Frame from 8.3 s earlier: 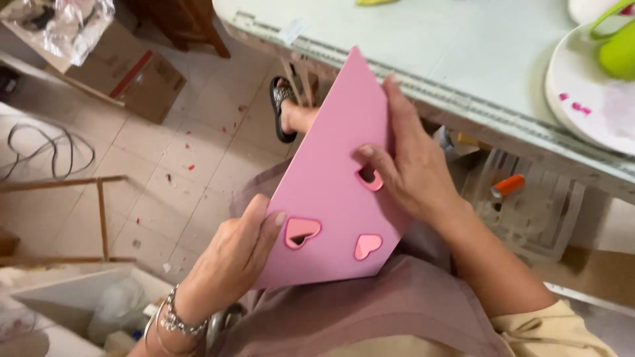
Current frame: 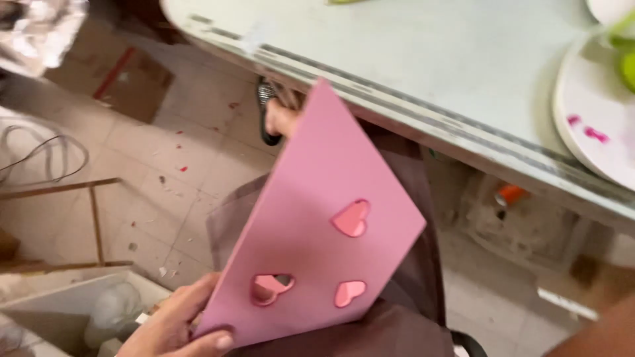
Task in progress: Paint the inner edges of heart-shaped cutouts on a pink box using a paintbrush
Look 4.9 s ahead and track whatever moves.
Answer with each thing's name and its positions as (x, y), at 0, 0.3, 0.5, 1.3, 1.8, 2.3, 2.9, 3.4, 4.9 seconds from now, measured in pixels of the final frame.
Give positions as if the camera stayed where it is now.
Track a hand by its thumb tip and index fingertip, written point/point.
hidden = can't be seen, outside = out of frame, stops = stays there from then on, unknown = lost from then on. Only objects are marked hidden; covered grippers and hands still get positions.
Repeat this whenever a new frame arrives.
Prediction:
pink box with heart cutouts: (316, 228) (311, 236) (302, 238) (294, 227) (291, 227) (291, 228) (280, 256) (295, 254) (300, 238)
paintbrush: hidden (559, 160) (493, 182) (438, 161) (431, 178) (423, 190) (408, 146) (444, 203) (403, 271)
left hand: (232, 337)/(248, 285) outside/(223, 312) (220, 350)/(214, 330) (222, 333)/(215, 322) (222, 333)/(217, 323) (219, 334)/(212, 326) outside/(203, 354) (239, 352)/(233, 317) (251, 334)/(235, 320)

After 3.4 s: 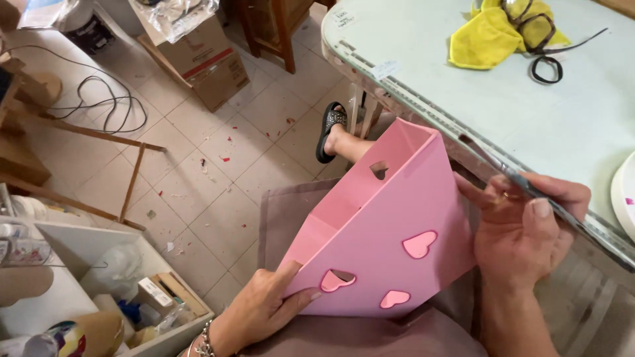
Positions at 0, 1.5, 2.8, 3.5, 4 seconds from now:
paintbrush: (546, 200) (505, 239) (504, 234) (518, 224) (499, 237)
left hand: (314, 293)/(313, 265) (318, 287)/(305, 273) (318, 287)/(302, 275) (318, 288)/(299, 278) (318, 288)/(296, 280)
right hand: (537, 205)/(541, 187) (481, 222)/(489, 211) (488, 218)/(502, 208) (502, 209)/(518, 203) (476, 223)/(484, 209)

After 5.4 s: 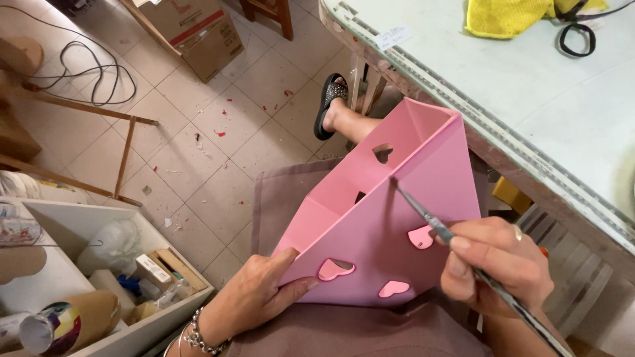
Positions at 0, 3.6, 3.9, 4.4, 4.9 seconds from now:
pink box with heart cutouts: (381, 214) (397, 214) (394, 211) (379, 207) (381, 209)
paintbrush: (486, 277) hidden (596, 236) (568, 216) (564, 212)
left hand: (314, 284)/(289, 276) (324, 279)/(325, 246) (321, 280)/(317, 250) (320, 276)/(305, 265) (322, 278)/(303, 267)

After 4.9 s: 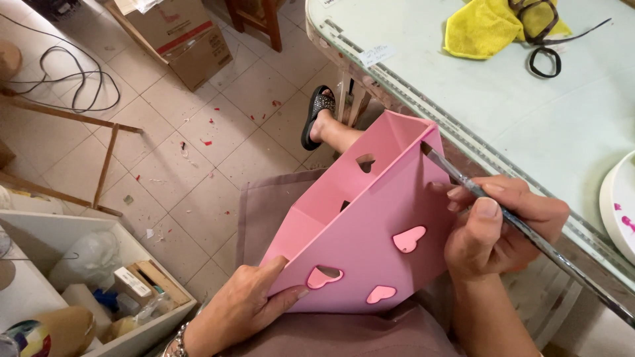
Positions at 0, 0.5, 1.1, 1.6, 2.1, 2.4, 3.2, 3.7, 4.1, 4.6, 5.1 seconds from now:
paintbrush: (526, 231) (510, 229) (503, 243) (477, 261) (434, 282) (445, 274) (412, 297) (422, 288) (416, 289) (431, 284) (426, 288)
left hand: (303, 293)/(284, 282) (302, 292)/(278, 285) (302, 292)/(277, 287) (302, 291)/(276, 286) (302, 291)/(280, 285) (302, 292)/(278, 285) (300, 292)/(292, 274) (301, 293)/(293, 274) (301, 292)/(297, 267) (302, 293)/(295, 271) (300, 292)/(290, 274)
right hand: (490, 200)/(502, 192) (478, 207)/(491, 196) (469, 217)/(484, 207) (443, 236)/(454, 224) (405, 262)/(415, 250) (419, 251)/(435, 241) (393, 271)/(398, 260) (402, 267)/(402, 262) (393, 272)/(404, 264) (403, 265)/(408, 254) (402, 265)/(414, 253)

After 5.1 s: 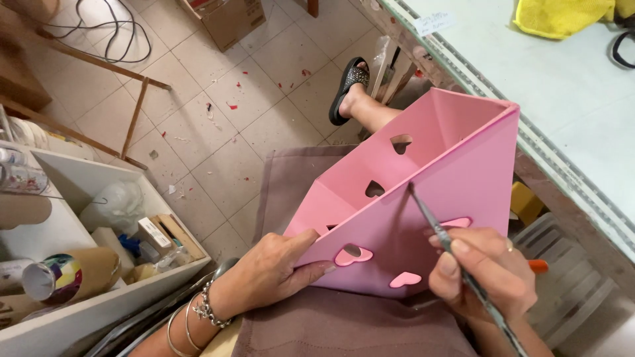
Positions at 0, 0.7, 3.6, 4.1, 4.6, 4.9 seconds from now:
pink box with heart cutouts: (407, 199) (408, 201) hidden hidden (430, 210) (422, 202)
paintbrush: (472, 284) (517, 269) outside outside outside (581, 286)
left hand: (328, 268)/(318, 248) (329, 269)/(308, 255) unknown
right hand: (447, 256)/(465, 245) (487, 242)/(508, 232) outside outside unknown

